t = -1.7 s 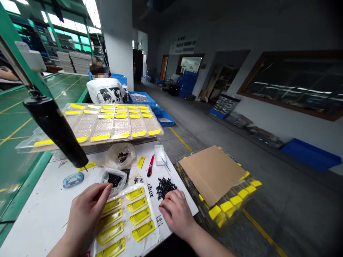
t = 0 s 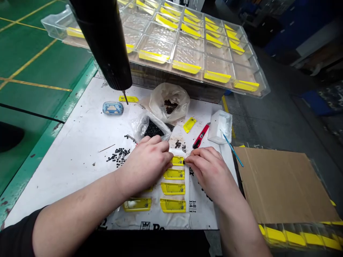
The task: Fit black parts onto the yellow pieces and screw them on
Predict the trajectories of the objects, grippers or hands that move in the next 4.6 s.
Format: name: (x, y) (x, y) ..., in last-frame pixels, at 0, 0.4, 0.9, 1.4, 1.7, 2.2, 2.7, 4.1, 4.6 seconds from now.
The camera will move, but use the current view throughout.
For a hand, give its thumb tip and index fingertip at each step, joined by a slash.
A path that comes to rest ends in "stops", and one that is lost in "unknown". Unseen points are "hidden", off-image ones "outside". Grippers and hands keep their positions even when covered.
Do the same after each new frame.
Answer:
small black plastic part: hidden hidden hidden hidden hidden (197, 182) (206, 181) (184, 175) (185, 175)
left hand: (172, 163)/(165, 163) (171, 162)/(167, 162) (173, 162)/(166, 163) (172, 161)/(166, 163) (172, 162)/(168, 163) (172, 172)/(173, 169) (179, 179)/(174, 179) (164, 172)/(160, 176) (165, 175)/(163, 178)
right hand: (187, 162)/(185, 162) (188, 162)/(184, 162) (188, 162)/(185, 162) (188, 163)/(185, 164) (208, 171)/(204, 171) (200, 183)/(197, 183) (210, 188)/(206, 182) (189, 177)/(185, 177) (190, 177)/(181, 175)

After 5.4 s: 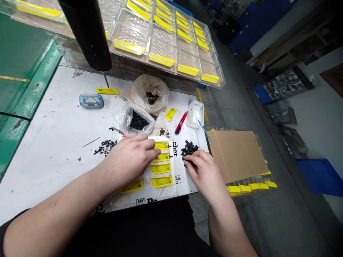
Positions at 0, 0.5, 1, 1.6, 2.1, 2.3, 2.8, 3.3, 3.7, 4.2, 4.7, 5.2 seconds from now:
small black plastic part: (184, 158) (184, 158) (176, 170) (173, 168) stops
small black plastic part: hidden hidden hidden hidden hidden hidden (189, 162) (181, 168) (194, 174) (193, 175) (176, 181) (173, 181)
left hand: (154, 156)/(158, 154) (161, 161)/(162, 159) (162, 171)/(157, 170) (158, 170)/(154, 172) (158, 169)/(156, 172) (159, 170)/(156, 172) (160, 170)/(158, 171) (163, 175)/(159, 178) (163, 176)/(159, 179) (164, 178)/(158, 179) (164, 184)/(159, 187) (161, 182)/(157, 185)
right hand: (187, 161)/(184, 159) (186, 160)/(183, 160) (182, 172)/(175, 170) (179, 169)/(174, 167) (178, 170)/(172, 169) (176, 169)/(171, 169) (192, 164)/(190, 162) (184, 167)/(183, 169) (196, 172)/(192, 170) (195, 173)/(194, 174) (181, 182)/(177, 180) (179, 182)/(175, 181)

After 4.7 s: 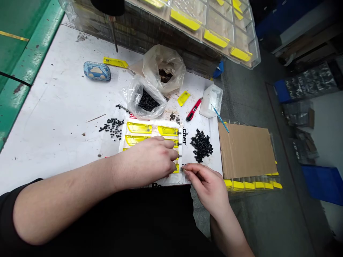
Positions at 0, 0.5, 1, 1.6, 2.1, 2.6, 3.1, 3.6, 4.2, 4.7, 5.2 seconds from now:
small black plastic part: hidden hidden hidden hidden (196, 159) (196, 160) (154, 171) (149, 169) stops
left hand: (170, 170)/(164, 172) (167, 168)/(163, 171) (164, 169)/(161, 172) (166, 169)/(162, 171) (179, 158)/(166, 156) (145, 157)/(142, 158) (131, 173)/(133, 170) (134, 176)/(135, 166) stops
right hand: (187, 170)/(184, 168) (185, 170)/(181, 169) (184, 170)/(180, 169) (185, 171)/(177, 168) (199, 165)/(197, 158) (199, 162)/(196, 157) (160, 173)/(155, 171) (158, 171)/(150, 166) (157, 171)/(150, 167) (157, 172)/(151, 167) (155, 173)/(149, 169)

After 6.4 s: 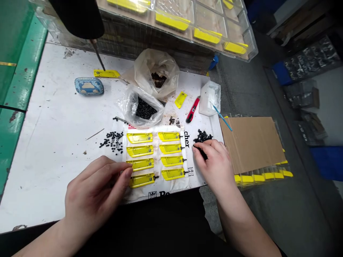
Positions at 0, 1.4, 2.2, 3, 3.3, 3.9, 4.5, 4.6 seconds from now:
small black plastic part: (195, 145) (153, 164) stops
left hand: (127, 172)/(131, 170) (137, 168)/(139, 162) (137, 167)/(140, 163) (137, 166)/(138, 161) (137, 167)/(138, 161) (132, 164)/(134, 159) (137, 160)/(141, 156) (137, 160)/(141, 156)
right hand: (195, 148)/(194, 145) (159, 165)/(152, 157) (159, 165)/(156, 162) (154, 165)/(157, 170) (194, 148)/(192, 145) (195, 147)/(194, 145) (196, 146)/(197, 142) (194, 146)/(197, 141)

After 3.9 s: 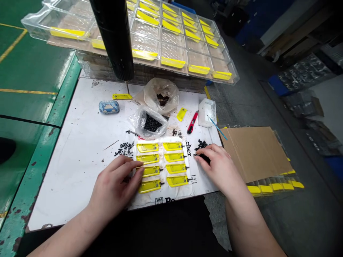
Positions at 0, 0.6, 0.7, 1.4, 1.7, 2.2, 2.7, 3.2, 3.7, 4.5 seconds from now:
small black plastic part: (195, 155) (197, 152) (194, 151) (163, 153) (160, 157) stops
small black plastic part: hidden hidden hidden hidden hidden hidden hidden hidden (197, 151) (188, 153)
left hand: (143, 169)/(144, 165) (147, 166)/(151, 162) (147, 166)/(151, 163) (145, 160)/(147, 159) (147, 160)/(149, 161) (152, 164)/(150, 166) (152, 164)/(152, 164) (153, 165)/(153, 164) (147, 160)/(149, 156) (146, 157)/(147, 156)
right hand: (197, 156)/(197, 154) (198, 154)/(198, 151) (196, 154)/(198, 150) (169, 152)/(165, 152) (164, 157)/(162, 157) (163, 158)/(162, 159) (163, 158)/(161, 159) (186, 152)/(183, 150) (200, 155)/(199, 150) (193, 153)/(192, 154)

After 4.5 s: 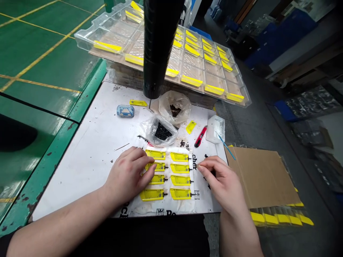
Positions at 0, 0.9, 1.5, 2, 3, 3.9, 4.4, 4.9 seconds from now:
small black plastic part: (196, 166) (164, 156) (165, 156) (167, 156) hidden hidden hidden hidden
left hand: (154, 164)/(154, 163) (161, 170)/(156, 163) (161, 170)/(156, 163) (161, 171)/(156, 162) (174, 150)/(170, 146) (180, 154)/(177, 149) (178, 150)/(178, 150) (180, 150)/(174, 152)
right hand: (200, 167)/(199, 168) (168, 157)/(167, 156) (169, 156)/(167, 156) (180, 149)/(176, 149) (185, 147)/(184, 145) (185, 150)/(183, 152) (181, 152)/(179, 150) (186, 160)/(182, 148)

